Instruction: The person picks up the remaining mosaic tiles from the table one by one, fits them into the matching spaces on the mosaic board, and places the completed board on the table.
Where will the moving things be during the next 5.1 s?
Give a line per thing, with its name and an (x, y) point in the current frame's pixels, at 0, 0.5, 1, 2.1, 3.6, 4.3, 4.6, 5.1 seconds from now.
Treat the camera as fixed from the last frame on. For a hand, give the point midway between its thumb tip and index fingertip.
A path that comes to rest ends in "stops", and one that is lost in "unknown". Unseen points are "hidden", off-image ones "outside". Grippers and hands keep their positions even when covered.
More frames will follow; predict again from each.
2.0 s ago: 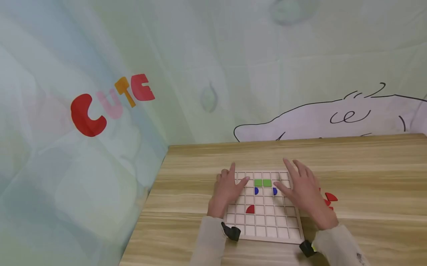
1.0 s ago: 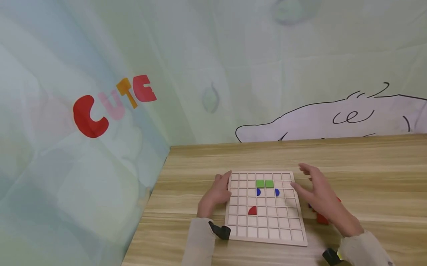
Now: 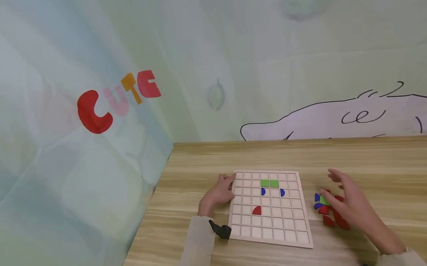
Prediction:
red quarter-circle tile: (324, 210) (324, 210) (324, 210) (323, 210) (314, 204) (300, 201) (293, 201) (281, 204)
right hand: (313, 180) (319, 183) (320, 185) (315, 209) (306, 205) (293, 203) (286, 204) (275, 206)

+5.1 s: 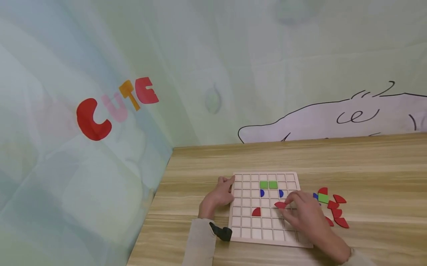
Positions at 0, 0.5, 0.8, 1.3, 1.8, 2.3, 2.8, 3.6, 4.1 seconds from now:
red quarter-circle tile: (280, 205) (273, 209) (270, 210) (266, 211) stops
right hand: (274, 207) (265, 211) (262, 212) (260, 214) (260, 216) (263, 213) (275, 205) (303, 191) (311, 190)

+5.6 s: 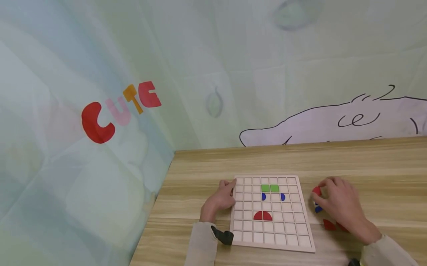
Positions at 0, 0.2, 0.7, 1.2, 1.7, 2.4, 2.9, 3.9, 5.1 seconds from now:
red quarter-circle tile: (317, 191) (312, 191) (303, 193) (292, 198) (286, 204) (273, 215) (263, 220) (258, 224) (258, 224)
right hand: (307, 190) (302, 189) (293, 192) (282, 197) (275, 203) (262, 214) (252, 219) (246, 223) (246, 225)

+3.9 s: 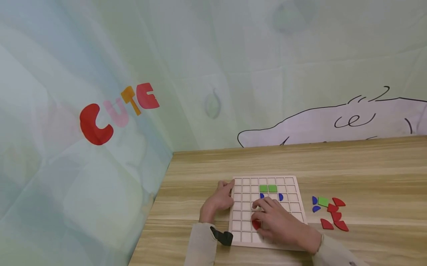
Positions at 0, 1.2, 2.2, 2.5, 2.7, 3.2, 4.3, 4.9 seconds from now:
right hand: (245, 223) (245, 225) (246, 224) (250, 222) (257, 217) (282, 209) (326, 218) (326, 216)

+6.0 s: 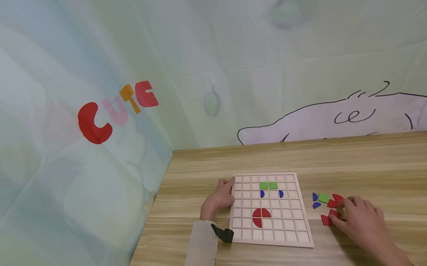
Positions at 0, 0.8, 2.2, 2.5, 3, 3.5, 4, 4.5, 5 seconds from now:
red quarter-circle tile: (334, 214) (335, 213) (331, 212) (331, 212) (331, 210) (331, 211) (327, 208) (315, 202) (293, 208)
right hand: (325, 212) (327, 217) (323, 216) (324, 215) (322, 213) (325, 211) (320, 208) (305, 202) (284, 209)

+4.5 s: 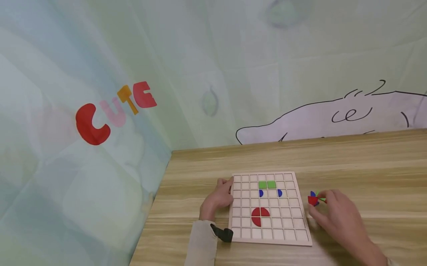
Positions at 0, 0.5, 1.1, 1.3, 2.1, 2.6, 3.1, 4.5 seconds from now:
red quarter-circle tile: (313, 200) (291, 207) (272, 218) (268, 220) stops
right hand: (304, 201) (282, 208) (264, 219) (261, 221) (259, 222) (261, 225) (260, 226) (300, 199)

